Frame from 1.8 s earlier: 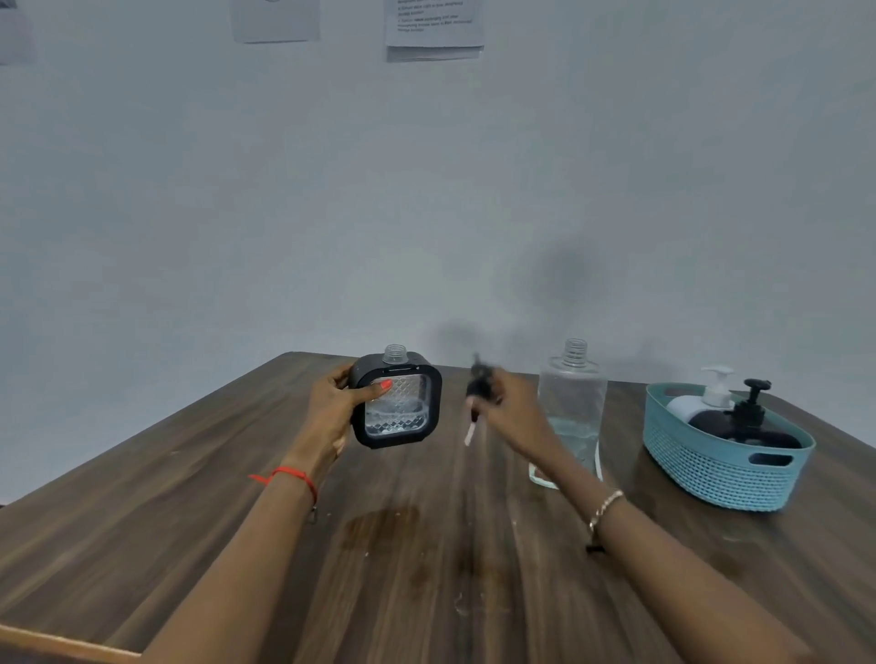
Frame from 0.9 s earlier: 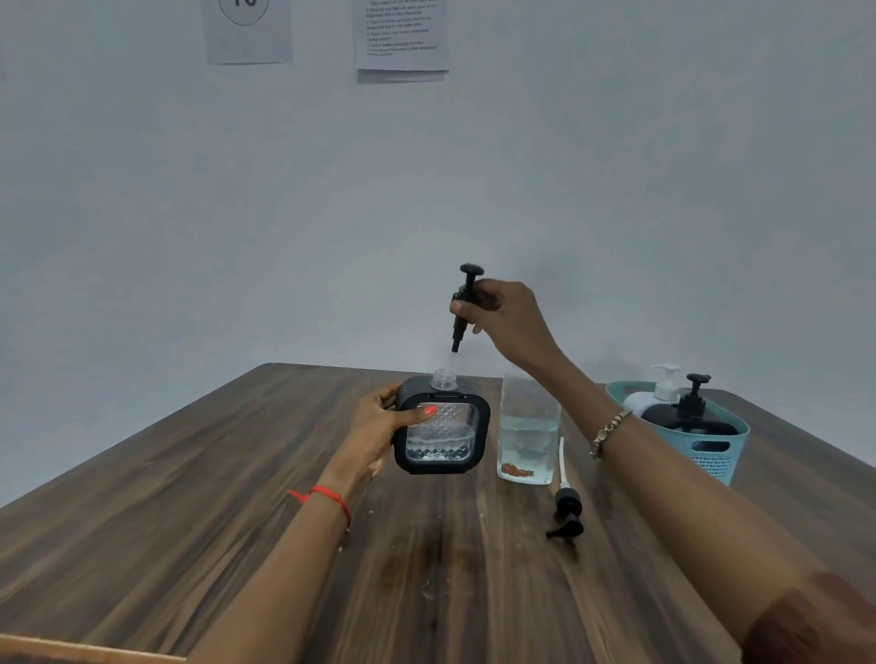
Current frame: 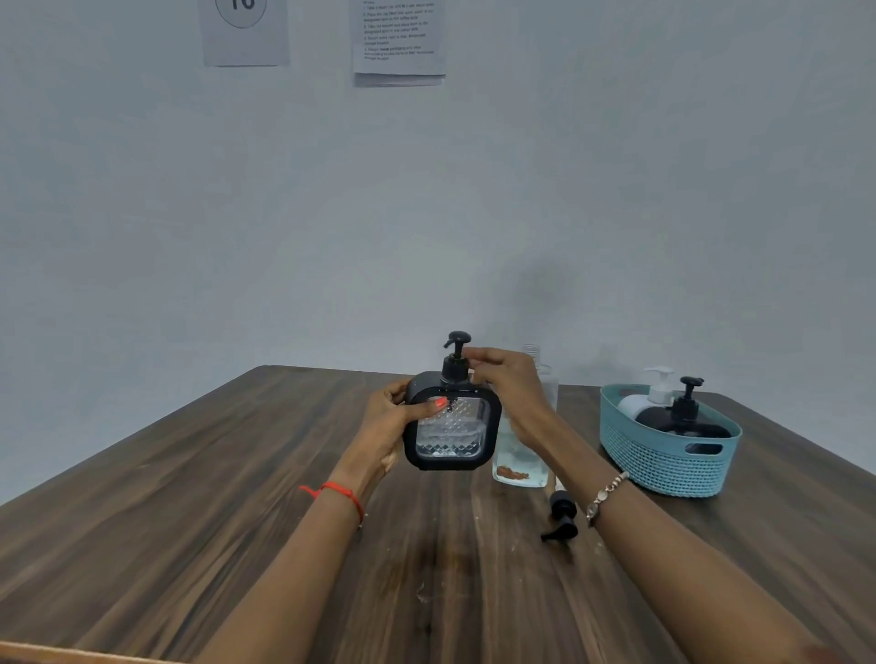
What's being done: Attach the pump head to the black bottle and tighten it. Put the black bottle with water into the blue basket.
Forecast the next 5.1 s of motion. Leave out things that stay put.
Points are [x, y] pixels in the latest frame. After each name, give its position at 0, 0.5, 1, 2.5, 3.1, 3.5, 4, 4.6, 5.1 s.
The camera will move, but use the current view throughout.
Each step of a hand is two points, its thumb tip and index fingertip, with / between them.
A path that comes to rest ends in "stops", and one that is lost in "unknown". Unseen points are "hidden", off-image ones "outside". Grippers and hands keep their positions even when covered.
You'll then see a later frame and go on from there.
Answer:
square black-framed bottle: [452, 424] [454, 429] [460, 434] [445, 441] [532, 367] [642, 320] [657, 323] [646, 365] [637, 384]
black pump head with short tube: [456, 364] [461, 368] [466, 370] [452, 377] [540, 297] [647, 258] [662, 280] [648, 333] [646, 364]
left hand: [444, 410]/[434, 383] [446, 415]/[439, 389] [453, 418]/[445, 394] [445, 425]/[431, 400] [531, 345]/[516, 320] [632, 301]/[620, 282] [649, 308]/[640, 297] [637, 361]/[627, 348] [629, 395]/[630, 392]
right hand: [470, 376]/[459, 356] [455, 382]/[458, 361] [442, 382]/[455, 372] [431, 390]/[442, 380] [556, 353]/[556, 333] [667, 306]/[668, 285] [678, 315]/[684, 296] [669, 365]/[671, 350] [680, 398]/[669, 395]

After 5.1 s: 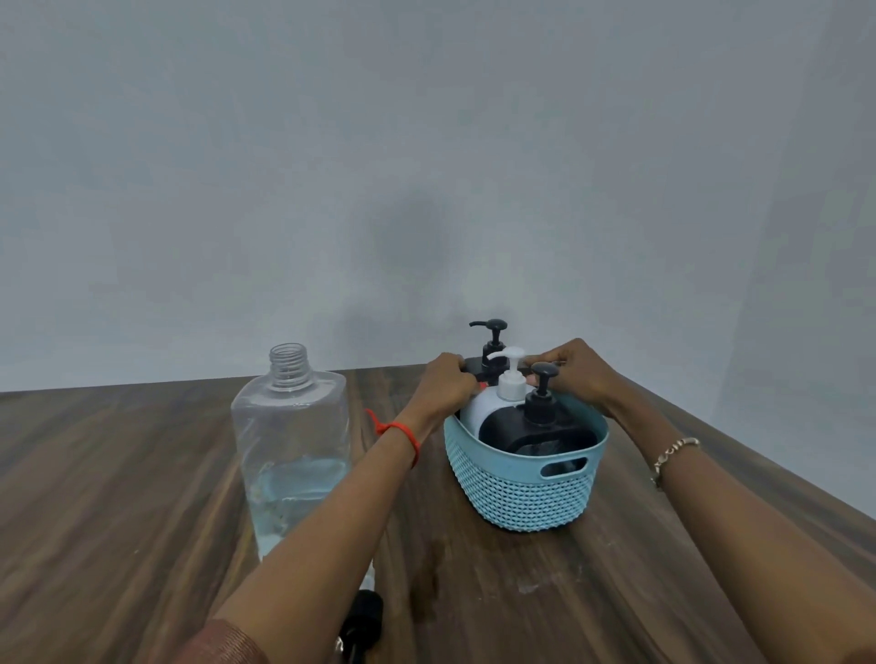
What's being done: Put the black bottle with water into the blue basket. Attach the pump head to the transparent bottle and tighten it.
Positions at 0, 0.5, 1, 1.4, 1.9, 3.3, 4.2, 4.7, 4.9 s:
square black-framed bottle: [486, 371] [491, 383] [477, 389] [466, 394] stops
black pump head with short tube: [494, 344] [495, 357] [491, 362] stops
black pump head with long tube: [363, 615] [363, 615] [363, 615] [351, 617] [482, 202] [259, 349] [251, 351] [252, 356] [243, 358]
tall transparent bottle: [294, 459] [294, 459] [294, 459] [294, 459] [299, 476] [288, 482] [278, 484] stops
left hand: [476, 389]/[476, 386] [478, 389]/[472, 404] [403, 352]/[405, 334] [252, 436]/[206, 361] [300, 460]/[279, 397] [287, 453]/[272, 403] [279, 460]/[268, 404] stops
right hand: [537, 385]/[524, 384] [561, 387]/[557, 399] [465, 387]/[427, 382] [378, 618]/[333, 621] [441, 227]/[452, 204] [267, 340]/[270, 341] [219, 366]/[249, 341] [236, 368]/[249, 345] [207, 384]/[232, 358]

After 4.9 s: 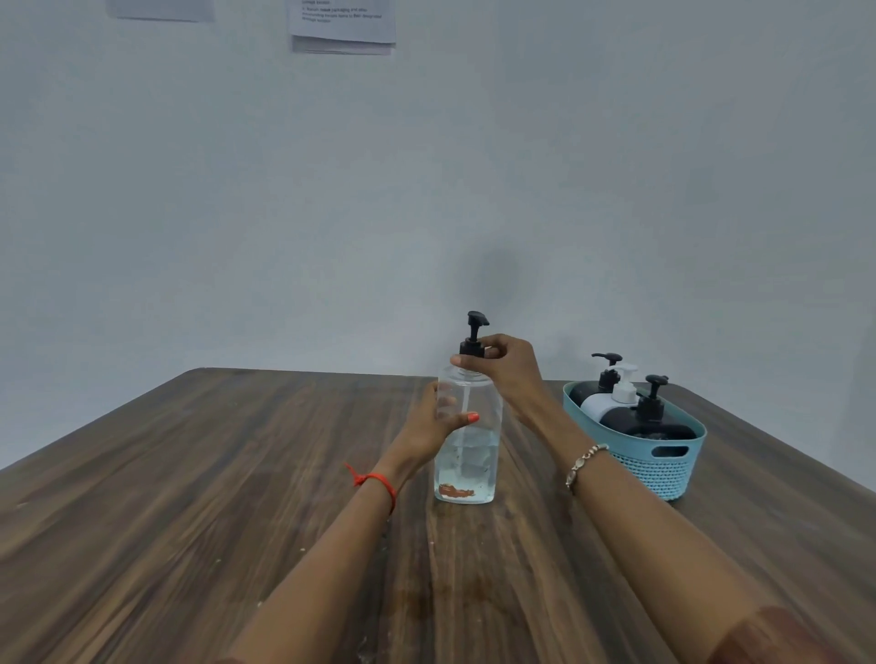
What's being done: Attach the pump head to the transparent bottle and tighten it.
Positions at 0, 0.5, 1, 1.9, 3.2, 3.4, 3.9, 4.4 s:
black pump head with long tube: [472, 348] [469, 349] [471, 350] [472, 348] [471, 348] [471, 348] [489, 323] [553, 247]
tall transparent bottle: [468, 433] [467, 434] [468, 436] [465, 439] [466, 434] [466, 435] [483, 402] [552, 307]
left hand: [483, 412]/[461, 386] [482, 413]/[458, 384] [486, 414]/[460, 384] [471, 416]/[466, 392] [454, 424]/[451, 395] [453, 425]/[455, 395] [464, 396]/[477, 384] [536, 298]/[547, 293]
right hand: [454, 360]/[464, 348] [456, 351]/[459, 343] [461, 354]/[459, 343] [453, 344]/[461, 353] [472, 321]/[462, 316] [479, 360]/[496, 363] [503, 393]/[491, 399] [582, 304]/[572, 290]

